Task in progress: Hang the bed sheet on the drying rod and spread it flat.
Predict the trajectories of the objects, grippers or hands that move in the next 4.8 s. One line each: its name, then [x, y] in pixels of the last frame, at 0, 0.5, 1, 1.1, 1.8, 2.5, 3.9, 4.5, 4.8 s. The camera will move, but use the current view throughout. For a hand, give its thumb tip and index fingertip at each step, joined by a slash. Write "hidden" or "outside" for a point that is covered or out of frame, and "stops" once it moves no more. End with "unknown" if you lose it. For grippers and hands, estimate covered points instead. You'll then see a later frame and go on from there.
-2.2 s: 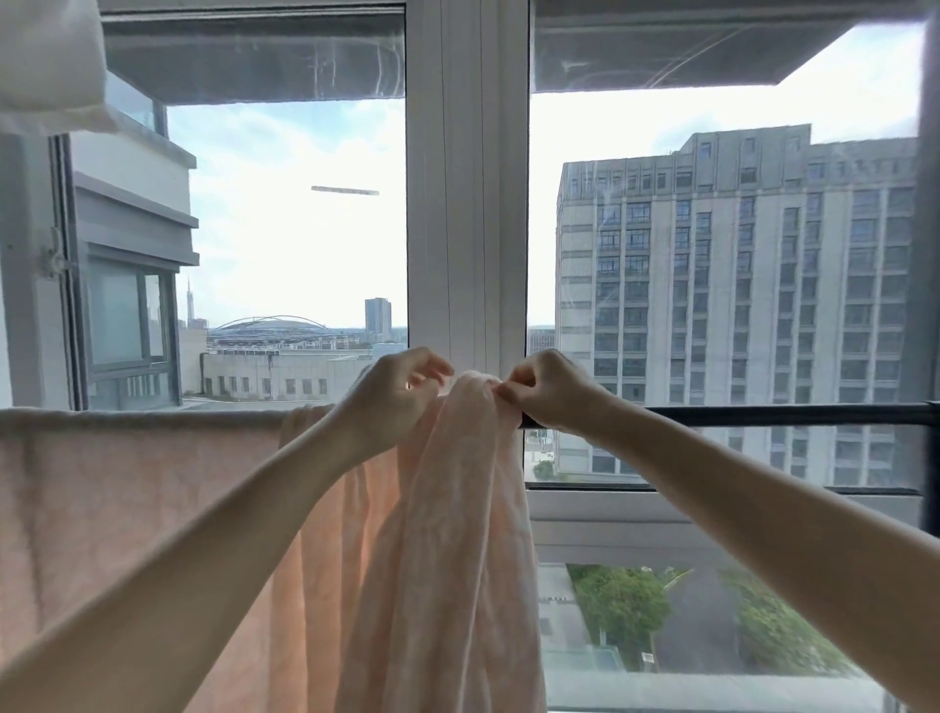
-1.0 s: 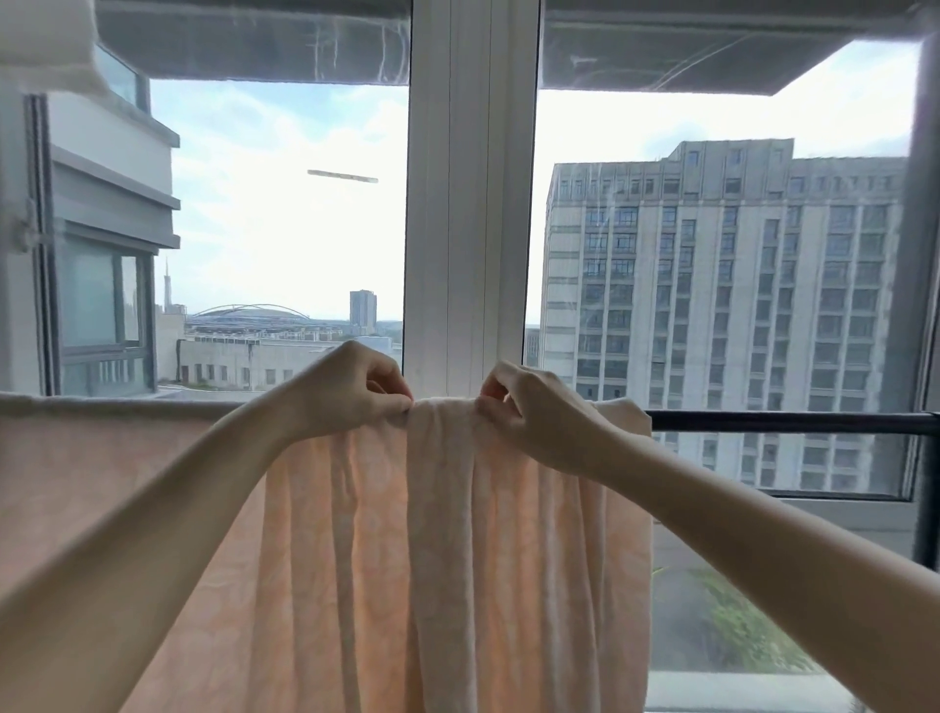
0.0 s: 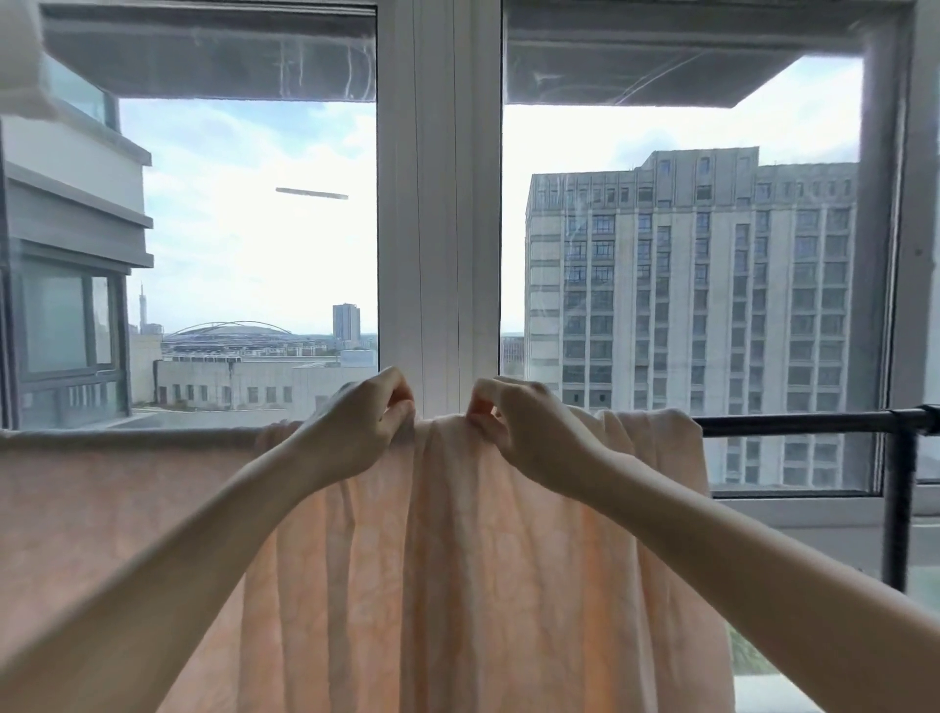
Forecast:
peach bed sheet with navy trim: [367, 573] [382, 572] [374, 575] [372, 577] [393, 572] [428, 561] [584, 570] [585, 579] [598, 574]
left hand: [413, 399]/[413, 408] [413, 392]/[414, 398] [409, 396]/[409, 404] [406, 397]/[407, 403] [423, 417]/[416, 416] [498, 400]/[490, 404] [586, 394]/[583, 409] [623, 375]/[625, 390] [689, 402]/[687, 388]
right hand: [473, 412]/[473, 415] [594, 390]/[591, 404] [484, 414]/[474, 409] [500, 407]/[490, 410] [496, 427]/[492, 417] [613, 398]/[607, 413] [724, 396]/[708, 381] [702, 371]/[695, 374] [759, 402]/[745, 397]

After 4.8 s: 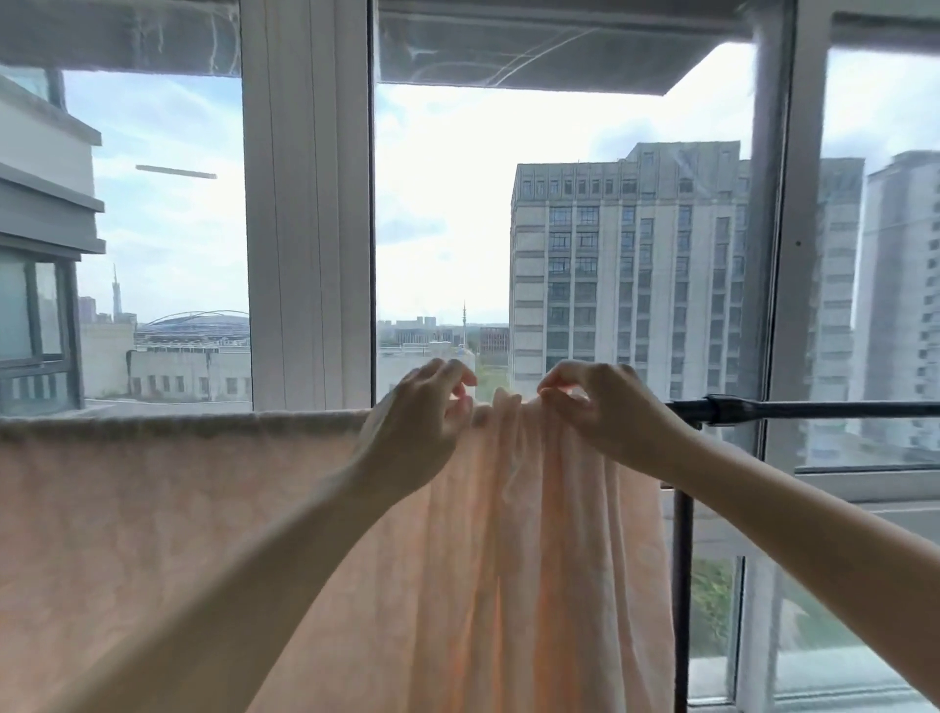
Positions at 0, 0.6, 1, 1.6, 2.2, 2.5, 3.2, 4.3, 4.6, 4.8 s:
peach bed sheet with navy trim: [338, 581] [365, 559] [418, 557] [512, 569] [557, 555] [571, 556] [607, 564] [677, 598] [688, 576] [707, 583]
left hand: [471, 396]/[474, 381] [463, 380]/[463, 391] [475, 370]/[479, 375] [593, 378]/[595, 385] [641, 385]/[614, 410] [621, 374]/[609, 421] [627, 334]/[622, 356] [672, 359]/[667, 364] [785, 397]/[794, 394] [844, 432]/[809, 428]
right hand: [543, 396]/[537, 391] [546, 396]/[541, 399] [629, 391]/[624, 387] [659, 379]/[645, 390] [724, 384]/[707, 397] [744, 400]/[731, 394] [791, 327]/[775, 331] [795, 351]/[777, 358] [803, 396]/[795, 396] [830, 404]/[824, 404]

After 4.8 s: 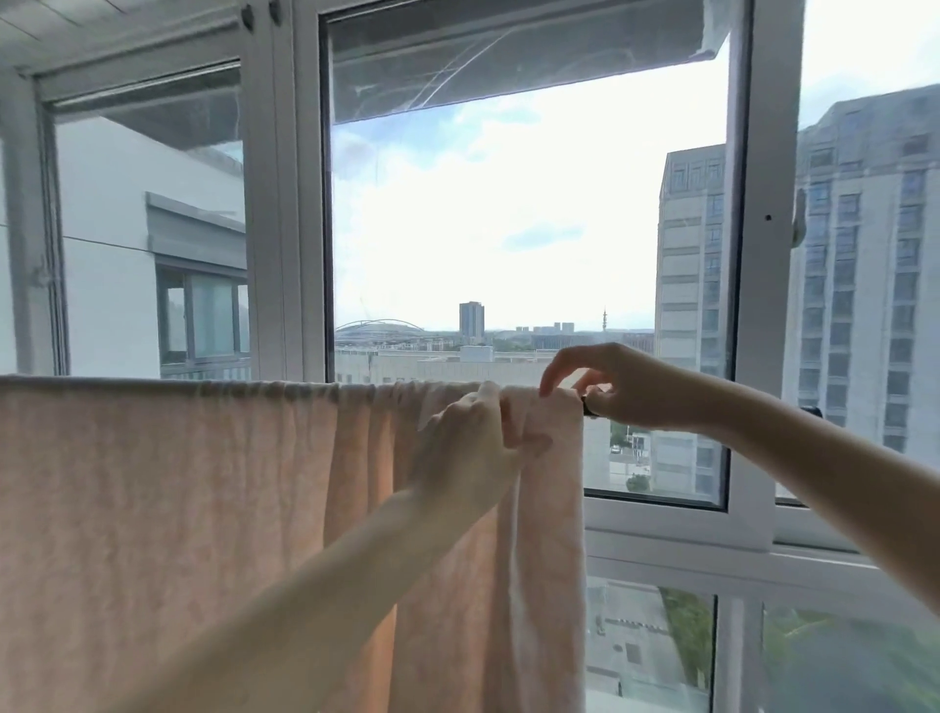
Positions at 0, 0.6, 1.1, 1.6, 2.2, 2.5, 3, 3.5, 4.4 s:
peach bed sheet with navy trim: [264, 522] [257, 489] [223, 472] [217, 479] [220, 480] [241, 500] [292, 513] [306, 500] [460, 524]
left hand: [548, 423]/[515, 417] [469, 351]/[465, 340] [467, 365]/[457, 379] [480, 380]/[446, 371] [449, 348]/[454, 349] [461, 405]/[460, 380] [553, 436]/[515, 417] [546, 358]/[541, 367] [756, 403]/[741, 411]
right hand: [575, 396]/[541, 394] [513, 343]/[512, 362] [474, 355]/[482, 358] [478, 360]/[491, 380] [494, 334]/[505, 357] [504, 373]/[496, 373] [535, 417]/[522, 393] [553, 367]/[553, 369] [765, 420]/[764, 417]

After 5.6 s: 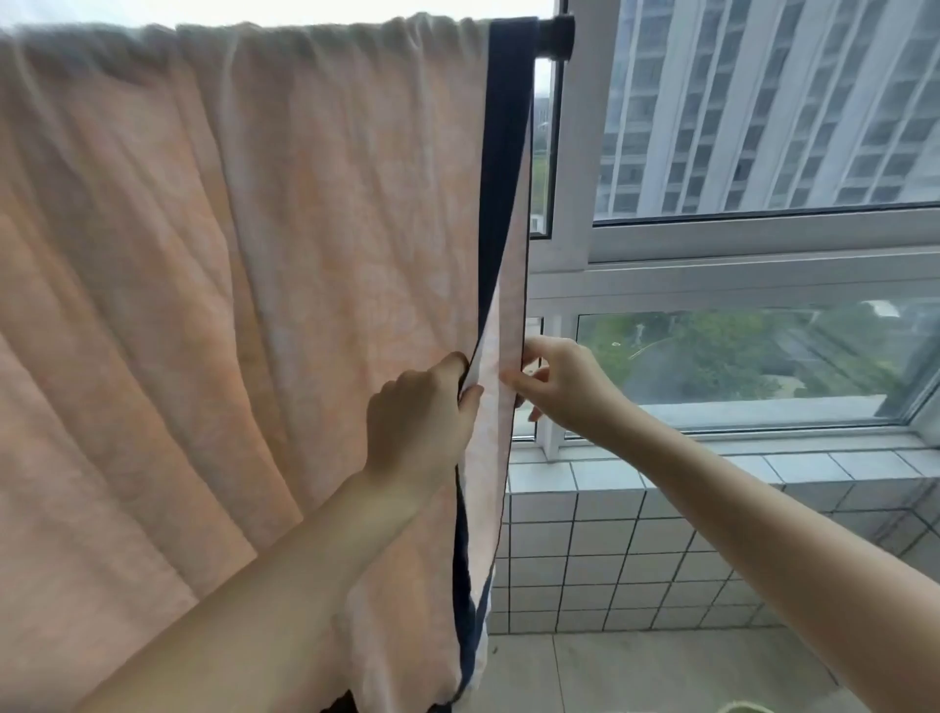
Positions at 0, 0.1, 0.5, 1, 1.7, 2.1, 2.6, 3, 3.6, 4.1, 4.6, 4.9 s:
peach bed sheet with navy trim: [235, 360] [235, 353] [240, 355] [238, 362] [228, 367] [238, 375] [250, 375] [219, 367] [138, 365] [124, 307] [170, 286] [186, 294]
left hand: [475, 382]/[450, 396] [471, 402]/[448, 419] [431, 476]/[414, 503] [459, 493]/[461, 489] [323, 446]/[241, 446] [321, 484]/[321, 517] [350, 506]/[335, 543] [303, 398]/[300, 424] [178, 149]/[138, 105] [164, 53]/[159, 48] outside/[259, 3] [280, 23]/[292, 40]
right hand: [504, 369]/[498, 366] [503, 381]/[501, 379] [523, 419]/[521, 434] [490, 427]/[511, 404] [479, 464]/[467, 444] [492, 462]/[487, 457] [521, 468]/[512, 464] [511, 376]/[514, 347] [356, 90]/[352, 64] [325, 49]/[326, 39] [441, 5]/[438, 16] [472, 8]/[475, 15]

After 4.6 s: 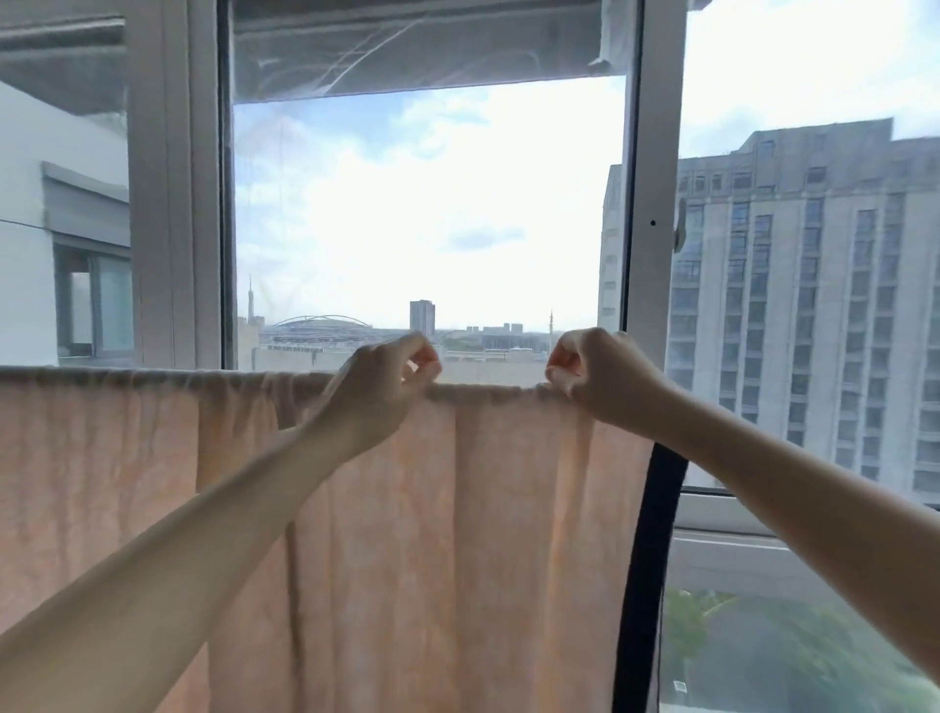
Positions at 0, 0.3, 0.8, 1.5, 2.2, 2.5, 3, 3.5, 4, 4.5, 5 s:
peach bed sheet with navy trim: [323, 551] [335, 562] [301, 564] [242, 550] [145, 543] [117, 543] [118, 552] [134, 541] [114, 545] [10, 537] outside
left hand: [439, 365]/[437, 366] [449, 381]/[452, 385] [428, 348]/[434, 362] [323, 353]/[334, 359] [157, 370]/[169, 373] [158, 359]/[162, 366] [113, 360]/[119, 369] [45, 336]/[60, 351] [55, 349]/[68, 361] outside outside
right hand: [551, 373]/[548, 376] [574, 381]/[575, 382] [521, 331]/[517, 341] [401, 372]/[404, 376] [283, 356]/[277, 368] [239, 348]/[242, 358] [173, 367]/[200, 374] [202, 371]/[205, 368] [204, 361]/[201, 362] [32, 367]/[67, 360] [103, 351]/[99, 360]

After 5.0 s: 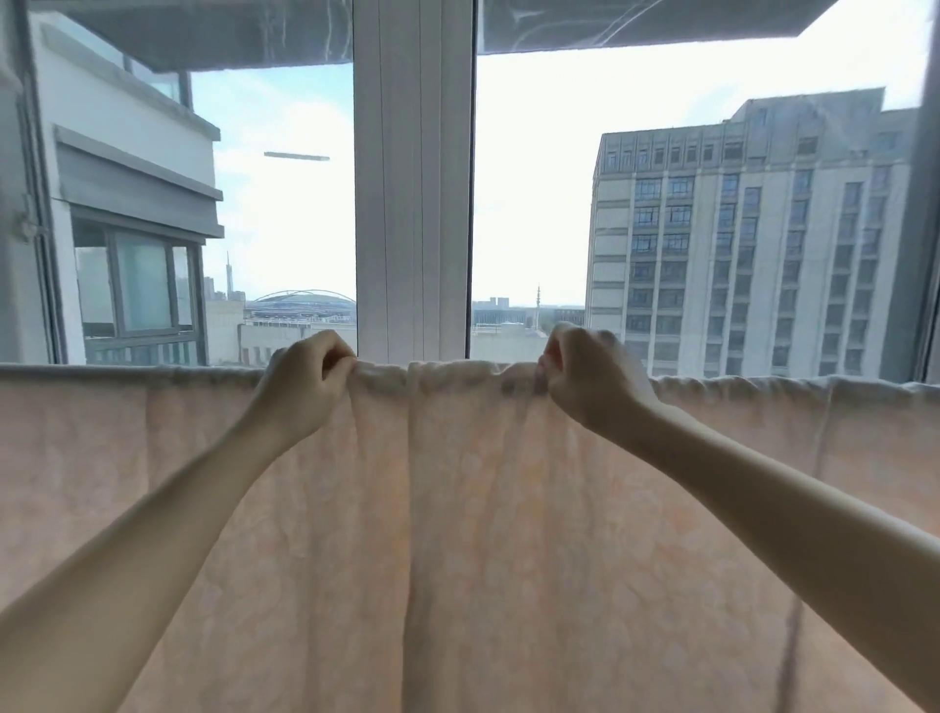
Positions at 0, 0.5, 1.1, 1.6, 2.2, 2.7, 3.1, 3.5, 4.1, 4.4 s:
peach bed sheet with navy trim: [470, 544] [456, 561] [451, 550] [361, 513] [256, 506] [230, 538] [214, 529] [248, 547] [278, 542] [341, 536]
left hand: [355, 357]/[358, 366] [360, 363]/[367, 371] [329, 359]/[333, 364] [251, 366]/[262, 374] [168, 343]/[172, 356] [145, 364]/[154, 368] [164, 318]/[176, 333] [200, 371]/[214, 369] [235, 367]/[250, 358] [373, 380]/[383, 367]
right hand: [548, 355]/[548, 365] [487, 369]/[481, 369] [479, 366]/[481, 370] [344, 369]/[354, 372] [328, 332]/[334, 347] [254, 375]/[263, 371] [305, 318]/[311, 322] [350, 371]/[351, 373] [425, 370]/[417, 363] [485, 385]/[492, 376]

